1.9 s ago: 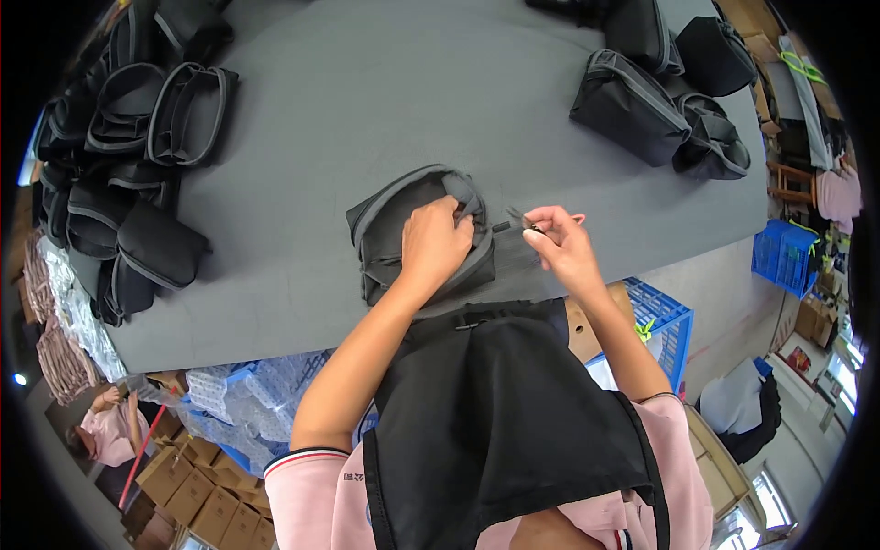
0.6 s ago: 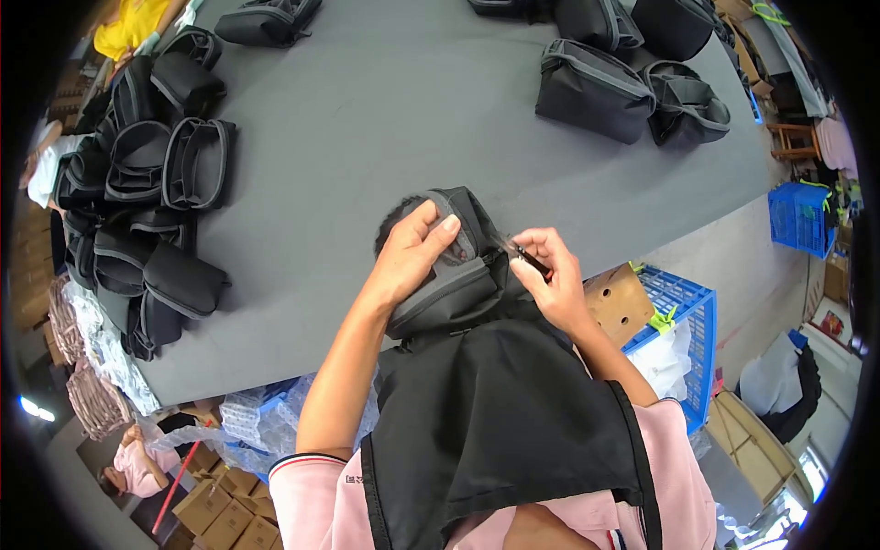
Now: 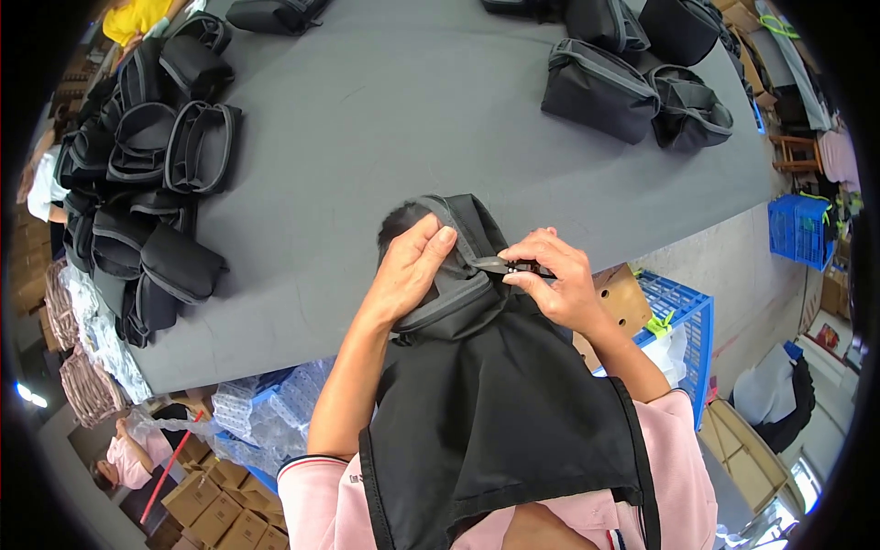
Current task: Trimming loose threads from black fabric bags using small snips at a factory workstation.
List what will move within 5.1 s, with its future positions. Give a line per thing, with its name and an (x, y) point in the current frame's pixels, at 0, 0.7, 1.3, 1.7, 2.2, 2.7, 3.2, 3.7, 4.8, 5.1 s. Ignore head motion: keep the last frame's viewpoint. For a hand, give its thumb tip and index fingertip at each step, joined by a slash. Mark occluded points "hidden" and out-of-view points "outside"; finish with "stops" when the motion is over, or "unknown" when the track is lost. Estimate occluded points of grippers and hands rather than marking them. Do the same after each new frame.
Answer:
black thread snips with orange cord: (509, 267) (511, 245) (499, 230) (497, 231) (498, 234) (495, 240) (497, 263) (520, 250) (538, 264) (592, 201)
black fabric bag with gray zipper: (443, 269) (447, 273) (447, 273) (447, 275) (444, 273) (444, 274) (434, 265) (405, 246) (221, 235) (218, 234)
left hand: (450, 226)/(442, 248) (467, 258)/(471, 231) (471, 260)/(478, 230) (472, 264)/(477, 243) (469, 258)/(475, 233) (473, 261)/(472, 247) (445, 229)/(443, 244) (377, 207)/(392, 228) (253, 280)/(229, 259) (367, 253)/(344, 209)
right hand: (511, 274)/(512, 257) (513, 256)/(516, 231) (510, 241)/(506, 219) (510, 240)/(500, 218) (505, 243)/(503, 223) (499, 247)/(500, 229) (502, 271)/(503, 252) (509, 260)/(507, 243) (516, 264)/(506, 270) (574, 184)/(562, 197)

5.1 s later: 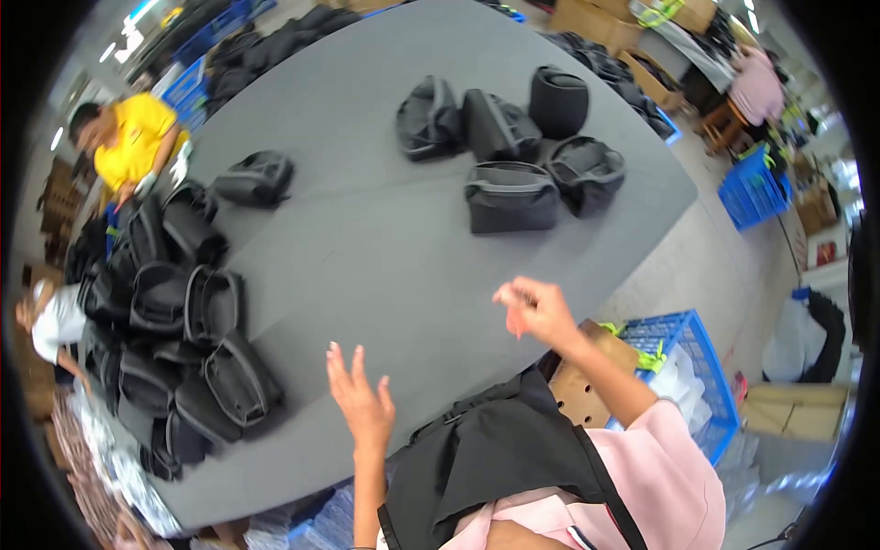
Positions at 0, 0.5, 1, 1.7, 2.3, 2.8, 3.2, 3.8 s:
black thread snips with orange cord: (525, 298) (561, 168) (448, 366) (428, 334) (428, 332) (453, 349) (462, 344) (461, 347)
black fabric bag with gray zipper: (512, 197) (514, 203) (378, 332) (376, 365) (368, 371) (378, 370) (381, 368) (387, 370)
left hand: (373, 382)/(350, 352) (456, 361)/(455, 321) (415, 341)/(411, 333) (414, 348)/(407, 364) (407, 363)/(409, 363) (419, 369)/(411, 360) (420, 363)/(415, 359) (421, 371)/(419, 365)
right hand: (506, 292)/(504, 304) (548, 169)/(541, 169) (443, 365)/(445, 366) (416, 349)/(423, 349) (417, 344)/(423, 355) (444, 357)/(443, 337) (452, 355)/(455, 339) (455, 356)/(455, 345)

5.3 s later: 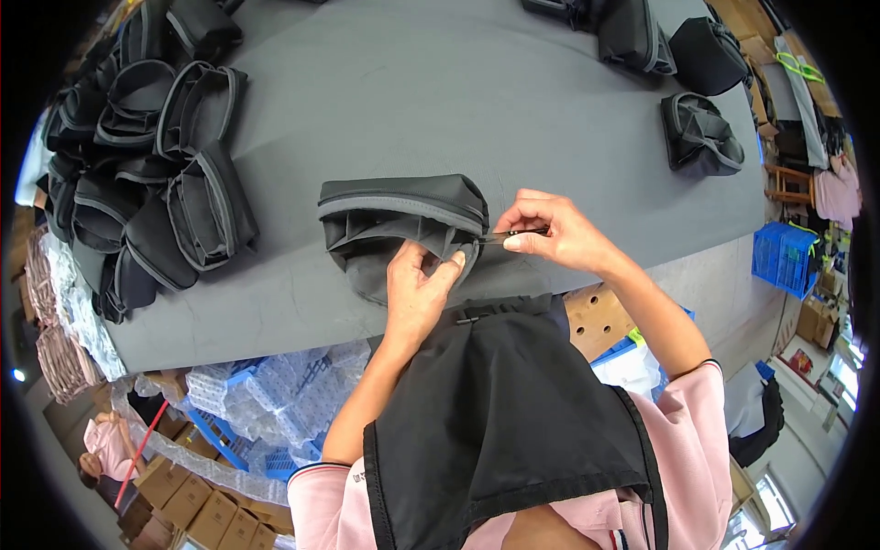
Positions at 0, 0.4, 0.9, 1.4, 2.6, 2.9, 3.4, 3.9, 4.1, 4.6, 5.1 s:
black thread snips with orange cord: (513, 235) (499, 247) (498, 249) (519, 239) (461, 258) (483, 267) (508, 301) (509, 289) (500, 276) stops
black fabric bag with gray zipper: (403, 234) (402, 232) (403, 232) (401, 219) (387, 253) (406, 274) (416, 266) (418, 266) (426, 274) stops
left hand: (457, 257)/(450, 249) (456, 255)/(447, 252) (458, 250)/(453, 247) (450, 225)/(450, 230) (436, 304)/(405, 274) (461, 329)/(454, 323) (466, 313)/(458, 297) (469, 311)/(461, 303) (466, 298)/(469, 298) (453, 297)/(469, 295) (455, 294)/(465, 299)
right hand: (506, 245)/(503, 233) (508, 256)/(506, 235) (508, 258)/(504, 240) (513, 246)/(515, 232) (447, 268)/(441, 251) (475, 288)/(464, 273) (504, 310)/(504, 283) (499, 298)/(494, 277) (502, 289)/(496, 264) stops

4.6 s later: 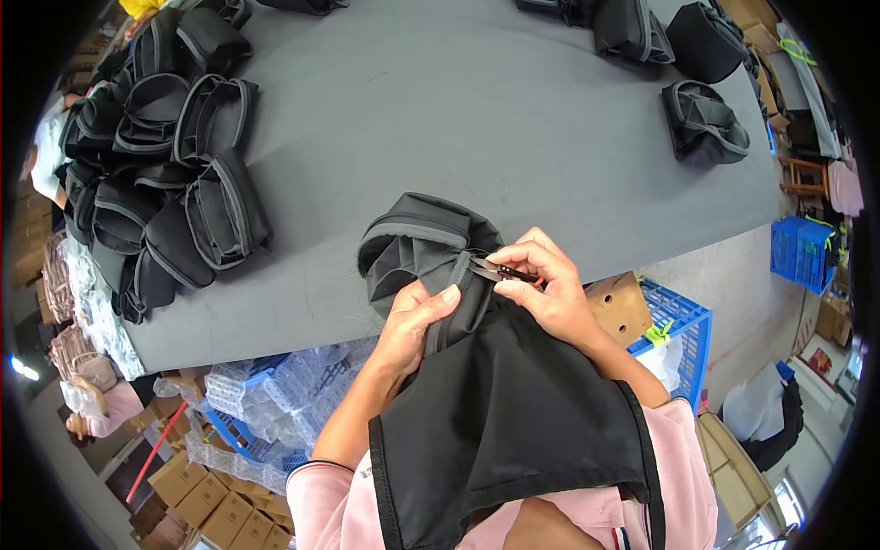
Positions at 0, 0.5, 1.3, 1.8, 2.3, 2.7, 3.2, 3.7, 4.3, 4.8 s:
black thread snips with orange cord: (503, 272) (500, 271) (502, 213) (490, 196) (510, 250) (495, 241) (501, 229) (484, 195) (510, 224) (492, 222)
black fabric bag with gray zipper: (430, 268) (431, 268) (429, 233) (413, 248) (409, 249) (411, 248) (412, 238) (400, 229) (410, 230) (415, 235)
left hand: (452, 289)/(470, 288) (454, 286)/(466, 291) (396, 183)/(428, 185) (484, 233)/(450, 232) (462, 212)/(443, 210) (467, 213)/(446, 209) (466, 210)/(434, 218) (437, 226)/(429, 222) (457, 208)/(441, 220) (461, 207)/(447, 215)
right hand: (497, 285)/(493, 261) (497, 281)/(493, 256) (475, 219)/(491, 205) (469, 198)/(472, 194) (502, 259)/(503, 243) (499, 249)/(498, 232) (480, 241)/(490, 226) (464, 216)/(467, 214) (503, 234)/(507, 211) (502, 234)/(496, 212)

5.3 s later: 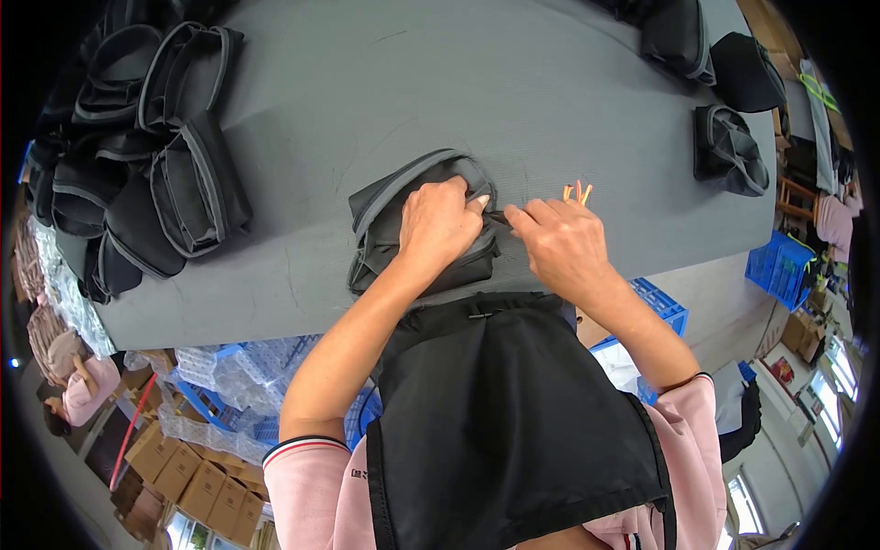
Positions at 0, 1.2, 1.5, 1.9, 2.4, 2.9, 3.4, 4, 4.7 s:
black thread snips with orange cord: (502, 217) (497, 196) (514, 191) (558, 247) (535, 254) (556, 271) (535, 286) (574, 260) (613, 231)
black fabric bag with gray zipper: (422, 224) (427, 251) (444, 252) (456, 264) (464, 283) (465, 276) (475, 281) (499, 278) (118, 148)
left hand: (479, 199)/(459, 204) (496, 250)/(470, 242) (509, 237)/(489, 222) (504, 259)/(502, 230) (510, 284)/(504, 261) (504, 254)/(503, 232) (506, 254)/(505, 220) (496, 251)/(508, 219) (181, 194)/(139, 163)
right hand: (523, 233)/(514, 214) (485, 223)/(495, 200) (510, 207)/(510, 185) (548, 255)/(557, 234) (543, 260)/(547, 246) (549, 281)/(557, 259) (535, 294)/(542, 274) (567, 278)/(580, 256) (595, 226)/(574, 228)

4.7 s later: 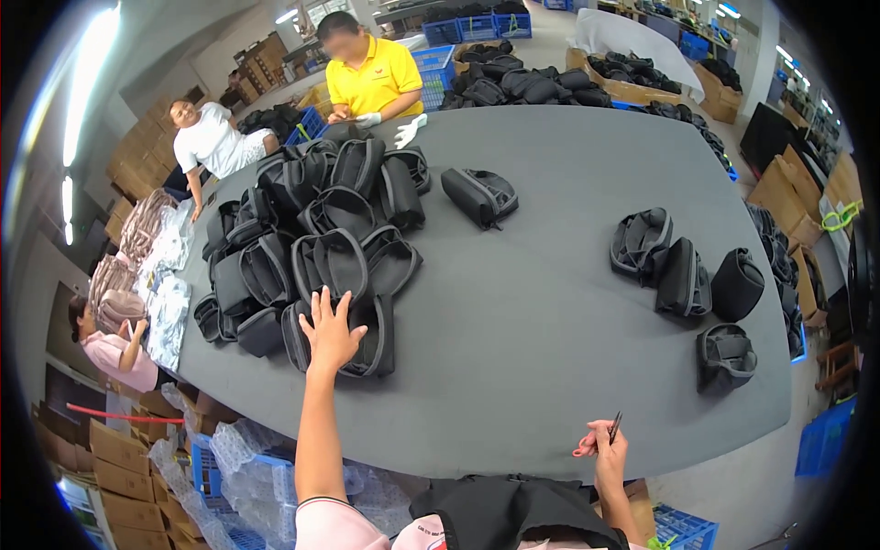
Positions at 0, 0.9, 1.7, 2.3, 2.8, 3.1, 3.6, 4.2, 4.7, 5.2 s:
black thread snips with orange cord: (615, 428) (684, 257) (550, 388) (561, 410) (560, 415) (565, 437) (555, 431) (550, 428) (566, 429) (552, 440)
black fabric bag with gray zipper: (641, 245) (649, 240) (509, 352) (495, 390) (485, 402) (485, 402) (486, 407) (487, 408) (488, 405) (491, 397)
left hand: (361, 330)/(346, 294) (551, 395)/(563, 372) (536, 333)/(536, 341) (509, 439)/(515, 407) (525, 415)/(501, 426) (529, 417)/(506, 426) (530, 423)/(507, 432) (532, 424)/(508, 434) (528, 420)/(517, 418) (535, 408)/(508, 418)
right hand: (602, 424)/(590, 428) (673, 250)/(675, 255) (531, 391)/(546, 378) (541, 413)/(548, 414) (532, 423)/(537, 416) (552, 439)/(560, 424) (556, 435)/(559, 425) (557, 434)/(556, 424) (559, 432)/(558, 422) (546, 445)/(550, 432)

